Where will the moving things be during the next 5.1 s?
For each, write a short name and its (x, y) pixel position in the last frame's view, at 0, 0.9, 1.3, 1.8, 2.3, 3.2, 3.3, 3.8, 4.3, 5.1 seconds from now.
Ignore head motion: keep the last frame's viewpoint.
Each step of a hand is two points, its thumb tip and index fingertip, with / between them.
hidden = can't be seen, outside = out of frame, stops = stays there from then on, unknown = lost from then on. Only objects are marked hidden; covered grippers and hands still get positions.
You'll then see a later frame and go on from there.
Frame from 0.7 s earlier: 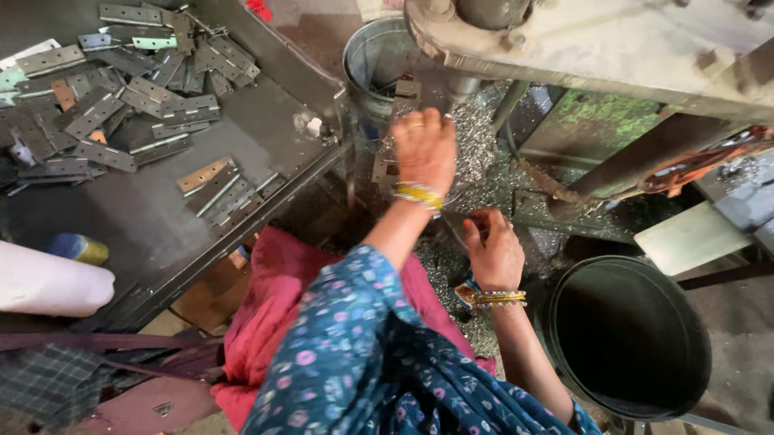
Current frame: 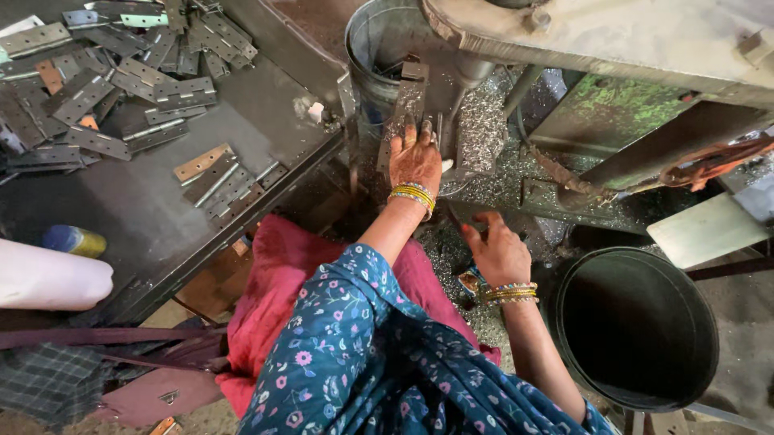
rusty orange metal hinge: (204, 164) (204, 164) (204, 164) (204, 164) (199, 174) (428, 132) (432, 130) (437, 113) (439, 101) (443, 94)
grey steel hinge: (432, 130) (438, 114) (436, 101) (439, 95) (441, 90) (441, 90) (441, 90) (441, 90) hidden hidden
bent metal lever handle: (460, 224) (463, 236) (462, 236) (461, 236) (480, 229) (461, 217) (462, 224) (460, 242) stops
left hand: (432, 151)/(431, 134) (432, 144)/(430, 131) (429, 136)/(427, 129) (410, 142)/(410, 124) (218, 170)/(217, 164) (442, 158)/(434, 154) (449, 156)/(437, 152) (442, 143)/(437, 127) (439, 128)/(433, 109) (441, 120)/(440, 103)
right hand: (468, 230)/(483, 221) (465, 256)/(478, 263) (460, 258)/(478, 262) (469, 268)/(467, 249) (495, 196)/(516, 194) (471, 221)/(490, 209) (466, 245)/(483, 240) (457, 268)/(471, 266) (456, 265)/(479, 254) (459, 256)/(481, 252)

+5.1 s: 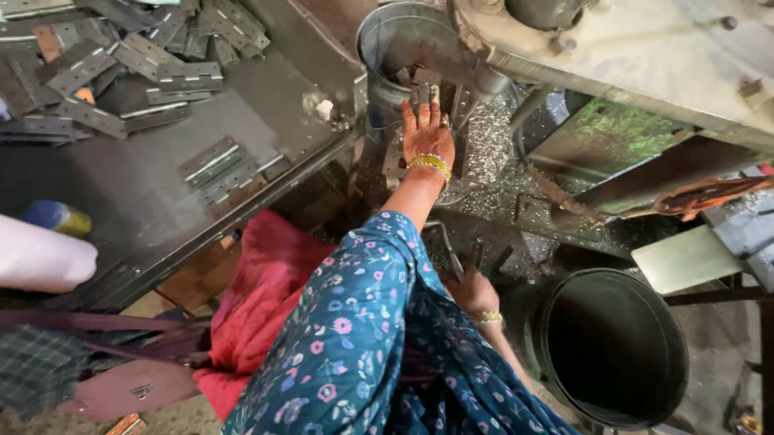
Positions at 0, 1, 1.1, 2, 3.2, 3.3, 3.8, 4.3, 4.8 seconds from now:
rusty orange metal hinge: (447, 106) (449, 171) (447, 171) (445, 138) (454, 112) (457, 107) (449, 107) stops
dark steel hinge: (214, 163) (214, 163) (214, 163) (214, 163) (214, 163) (214, 163) (214, 163) (268, 122) (435, 153)
bent metal lever handle: (451, 255) (468, 237) (468, 237) (447, 255) (457, 242) (452, 255) (469, 241) stops
left hand: (442, 132)/(442, 115) (421, 192)/(427, 182) (427, 184)/(437, 176) (449, 166)/(437, 161) (443, 141)/(438, 132) (445, 137)/(439, 125) (292, 138)/(292, 133) (286, 118)/(283, 120) (434, 184)/(430, 167)
right hand: (448, 266)/(469, 263) (491, 208)/(538, 190) (492, 207)/(536, 190) (441, 269)/(461, 270) (462, 261)/(481, 260) (447, 267)/(466, 266) (498, 230)/(520, 220) (494, 206)/(524, 195) (492, 211)/(507, 205)

